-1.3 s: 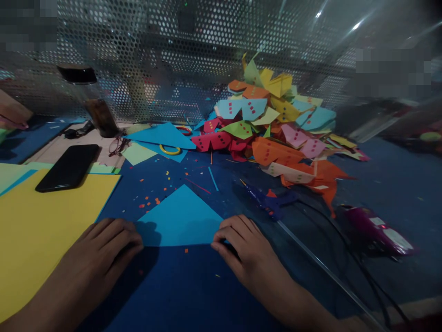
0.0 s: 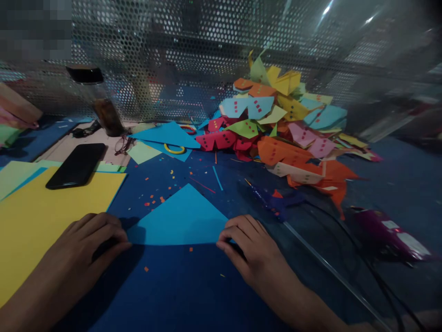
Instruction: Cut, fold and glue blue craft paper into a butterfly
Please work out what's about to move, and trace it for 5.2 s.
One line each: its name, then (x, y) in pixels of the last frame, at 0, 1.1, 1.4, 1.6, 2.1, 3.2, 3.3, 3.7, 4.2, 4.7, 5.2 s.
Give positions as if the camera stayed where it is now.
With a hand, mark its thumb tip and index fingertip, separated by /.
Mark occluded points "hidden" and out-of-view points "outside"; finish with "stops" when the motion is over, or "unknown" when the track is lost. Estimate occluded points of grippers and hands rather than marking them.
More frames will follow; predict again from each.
left hand: (126, 241)/(123, 242) (117, 237)/(109, 244) (114, 237)/(106, 243) (111, 239)/(104, 244) (106, 238)/(103, 243) (163, 242)/(159, 246) (164, 240)/(159, 245) (164, 237)/(160, 244) (166, 235)/(158, 244) (153, 240)/(178, 244) (150, 246)/(181, 247)
right hand: (220, 240)/(221, 245) (221, 238)/(221, 244) (221, 238)/(221, 244) (221, 238)/(221, 244) (221, 238)/(221, 243) (220, 241)/(221, 245) (217, 244)/(218, 246) (189, 243)/(194, 243) (188, 238)/(194, 241) (191, 237)/(193, 240) (193, 238)/(196, 240)

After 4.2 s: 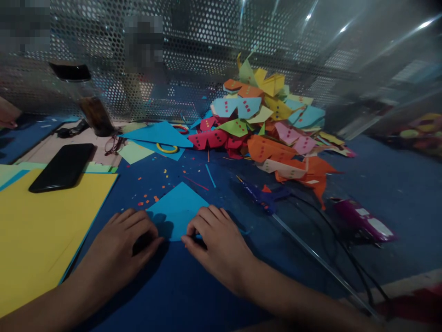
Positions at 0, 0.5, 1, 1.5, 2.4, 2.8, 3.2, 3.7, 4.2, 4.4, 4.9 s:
left hand: (161, 233)/(153, 242) (148, 239)/(174, 241) (145, 244)/(176, 244) (145, 253)/(180, 242) (144, 248)/(178, 243) stops
right hand: (183, 235)/(189, 237) (186, 234)/(189, 236) (189, 234)/(191, 236) (190, 234)/(191, 238) (201, 233)/(200, 237) (202, 234)/(202, 238) (201, 232)/(204, 238) (204, 233)/(203, 237) (212, 233)/(209, 238) (213, 233)/(211, 238) (216, 233)/(217, 237)

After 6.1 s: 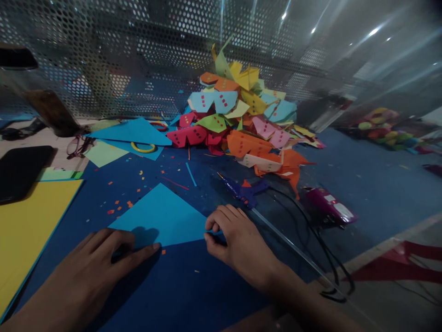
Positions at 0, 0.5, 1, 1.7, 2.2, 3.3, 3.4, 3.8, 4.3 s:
left hand: (114, 259)/(156, 247) (116, 258)/(154, 247) (117, 259)/(154, 249) (114, 258)/(153, 247) (115, 257)/(156, 247) (131, 248)/(143, 247) (135, 248)/(140, 251) (139, 242)/(133, 250) (135, 243)/(128, 251)
right hand: (212, 232)/(209, 233) (219, 233)/(214, 230) (223, 231)/(217, 228) (229, 227)/(216, 226) (225, 227)/(214, 228) (200, 244)/(188, 242) stops

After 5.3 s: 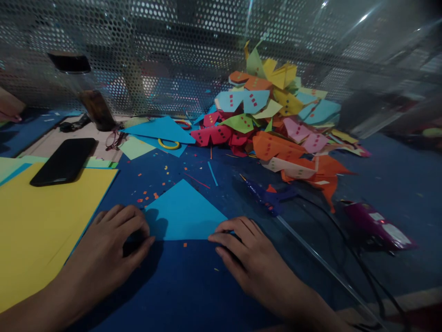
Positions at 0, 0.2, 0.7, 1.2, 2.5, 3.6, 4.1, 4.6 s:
left hand: (151, 235)/(144, 240) (151, 234)/(144, 240) (148, 233)/(141, 239) (145, 234)/(138, 240) (138, 233)/(130, 240) (132, 235)/(127, 240) (129, 235)/(124, 241) (126, 234)/(120, 240)

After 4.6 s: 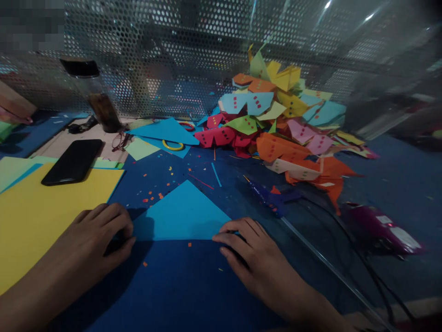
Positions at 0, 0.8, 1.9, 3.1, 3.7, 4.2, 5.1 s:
left hand: (132, 234)/(126, 240) (127, 236)/(122, 240) (117, 234)/(109, 236) (105, 233)/(109, 230) (104, 234)/(109, 232) (98, 235)/(111, 232) (161, 238)/(165, 236)
right hand: (225, 245)/(212, 241) (225, 245)/(212, 241) (225, 245)/(213, 242) (224, 246)/(213, 241) (225, 245)/(213, 241) (224, 247)/(213, 242) (207, 236)/(207, 233)

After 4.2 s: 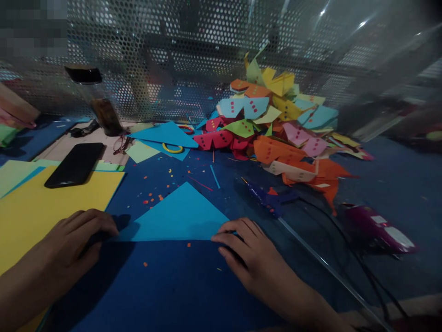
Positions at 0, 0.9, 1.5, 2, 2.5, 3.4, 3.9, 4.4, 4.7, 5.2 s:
left hand: (100, 236)/(112, 233) (161, 238)/(165, 237) (159, 241)/(167, 238) (160, 243)/(169, 238) (160, 239)/(166, 241) (165, 232)/(154, 237) (162, 230)/(151, 234) (159, 230)/(154, 232) (158, 229)/(153, 230) (156, 227)/(152, 232)
right hand: (223, 247)/(212, 242) (206, 236)/(206, 233) (203, 237)/(205, 232) (206, 236)/(206, 236) (206, 237)/(206, 237) (205, 231)/(212, 234) (206, 229)/(214, 233) (209, 228)/(216, 233) (212, 226)/(217, 233) (213, 226)/(217, 234)

